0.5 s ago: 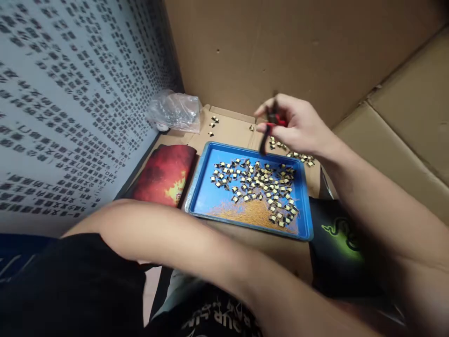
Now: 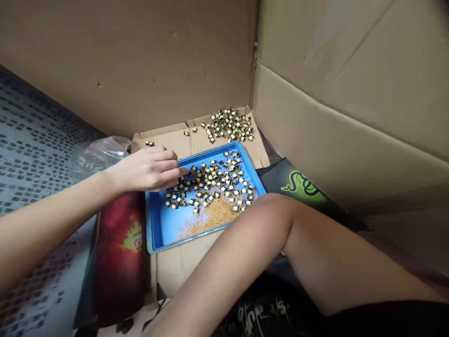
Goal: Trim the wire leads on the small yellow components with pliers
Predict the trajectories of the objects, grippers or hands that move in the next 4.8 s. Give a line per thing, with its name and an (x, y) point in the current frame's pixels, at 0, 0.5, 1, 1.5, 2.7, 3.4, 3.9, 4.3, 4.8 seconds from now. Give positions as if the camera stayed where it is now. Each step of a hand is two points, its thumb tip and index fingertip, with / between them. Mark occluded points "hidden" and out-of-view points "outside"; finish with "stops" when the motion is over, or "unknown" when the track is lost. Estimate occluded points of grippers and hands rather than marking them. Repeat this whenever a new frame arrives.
red and black pliers: (205, 188) (260, 236) (268, 150) (215, 185) (249, 177) (214, 176) (245, 147) (220, 183) (222, 182)
small yellow component with wire leads: hidden hidden hidden hidden hidden (203, 183) (233, 151) (205, 184) (204, 187)
left hand: (179, 181)/(179, 182) (182, 180)/(185, 166) (185, 203)/(187, 194) (184, 203)/(186, 197) (232, 205)/(232, 205) (201, 187)/(202, 186) (117, 162)/(112, 153) (207, 188)/(206, 182) (204, 193)/(204, 184)

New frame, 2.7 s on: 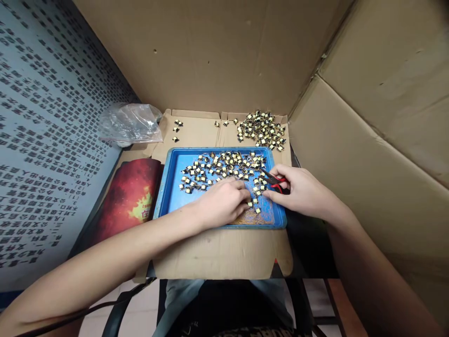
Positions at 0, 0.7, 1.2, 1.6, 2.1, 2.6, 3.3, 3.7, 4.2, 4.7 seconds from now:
red and black pliers: (276, 183) (244, 171) (290, 152) (250, 179) (251, 180) (251, 178) stops
small yellow component with wire leads: hidden (228, 173) (272, 152) (231, 176) (228, 178) (228, 180) (226, 173) (227, 174) (228, 180) (227, 178)
left hand: (247, 205)/(246, 204) (226, 177)/(226, 176) (162, 125)/(159, 114) (235, 180)/(233, 174) (228, 184)/(229, 175) (230, 185)/(231, 177) (222, 177)/(226, 169) (224, 179)/(226, 171) (230, 184)/(226, 183) (229, 179)/(222, 195)
right hand: (266, 191)/(275, 185) (227, 182)/(236, 184) (260, 161)/(272, 167) (227, 184)/(235, 188) (231, 183)/(235, 188) (232, 180)/(237, 188) (231, 177)/(226, 168) (230, 178)/(233, 180) (229, 175)/(235, 185) (229, 176)/(229, 180)

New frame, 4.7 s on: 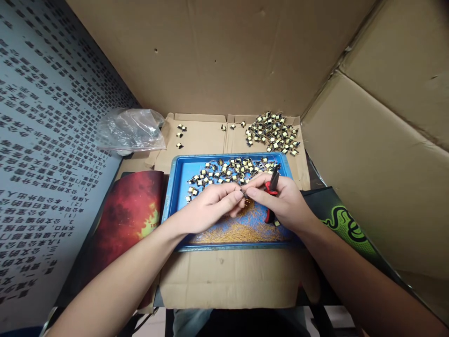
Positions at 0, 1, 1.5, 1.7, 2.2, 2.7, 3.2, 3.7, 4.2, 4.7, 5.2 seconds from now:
red and black pliers: (272, 189) (272, 190) (274, 191) (273, 191) (271, 193) (277, 194) (275, 194) (273, 198) (269, 186) (257, 194) (257, 194)
small yellow component with wire leads: (244, 192) (245, 192) (245, 196) (246, 196) (246, 200) (247, 197) (245, 197) (246, 197) (236, 190) (231, 184) (233, 183)
left hand: (247, 194)/(239, 212) (247, 197)/(240, 214) (247, 198)/(244, 216) (247, 200)/(243, 218) (250, 204)/(232, 217) (248, 202)/(240, 217) (247, 201)/(244, 215) (249, 203)/(242, 216) (239, 189)/(230, 206) (233, 187)/(241, 196) (235, 185)/(241, 193)
right hand: (246, 190)/(245, 192) (246, 194)/(251, 199) (249, 195)/(246, 196) (248, 196)/(248, 199) (246, 199)/(249, 205) (249, 196)/(255, 202) (248, 197)/(250, 201) (247, 198)/(252, 203) (258, 197)/(259, 186) (258, 202)/(246, 193) (259, 200)/(246, 192)

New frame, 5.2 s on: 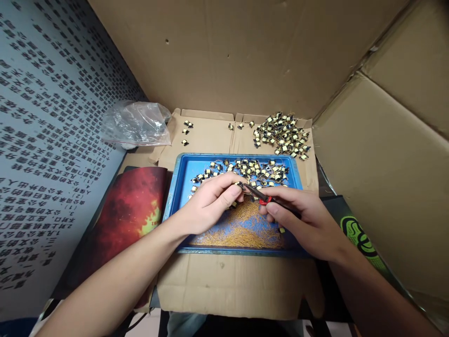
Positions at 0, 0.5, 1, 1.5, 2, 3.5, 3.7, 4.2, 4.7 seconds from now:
left hand: (243, 188)/(248, 196) (245, 187)/(245, 203) (245, 186)/(245, 198) (248, 186)/(245, 201) (245, 183)/(248, 195) (247, 188)/(241, 198) (245, 186)/(243, 193) (250, 187)/(245, 202) (248, 191)/(232, 207)

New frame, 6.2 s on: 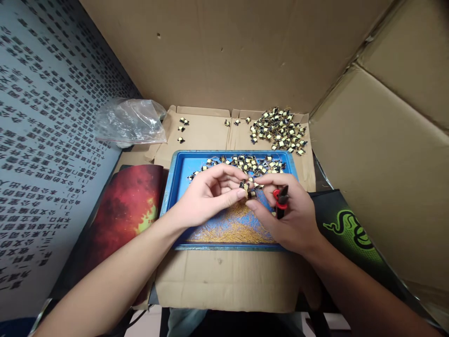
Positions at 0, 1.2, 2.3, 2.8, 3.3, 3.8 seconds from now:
small yellow component with wire leads: (246, 186) (247, 195) (250, 196) (250, 197) (251, 199) (247, 198)
left hand: (248, 194)/(246, 182) (252, 205)/(245, 190) (252, 201)/(255, 192) (253, 203)/(253, 194) (253, 206)/(253, 196) (249, 197)/(256, 201)
right hand: (249, 201)/(254, 187) (245, 208)/(250, 197) (243, 205)/(254, 193) (254, 205)/(252, 196) (254, 206)/(254, 199) (259, 192)/(257, 195)

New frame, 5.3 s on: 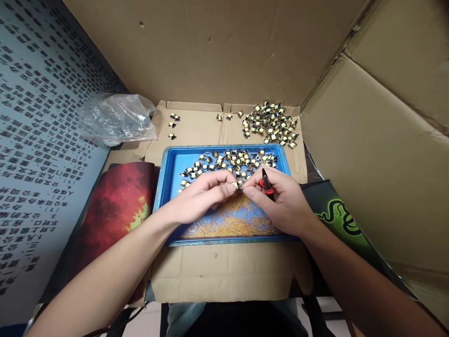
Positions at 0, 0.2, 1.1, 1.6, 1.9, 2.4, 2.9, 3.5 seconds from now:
red and black pliers: (267, 185) (265, 185) (271, 180) (275, 177) (280, 176) (279, 189) (276, 180) (283, 191)
small yellow component with wire leads: (237, 186) (237, 187) (238, 186) (237, 181) (235, 177) (236, 186) (236, 187) (237, 183)
right hand: (246, 187)/(247, 194) (247, 188)/(250, 196) (253, 185)/(256, 191) (250, 182)/(256, 188) (252, 179)/(256, 184) (251, 187)/(254, 193) (249, 185)/(255, 190) (252, 184)/(255, 186)

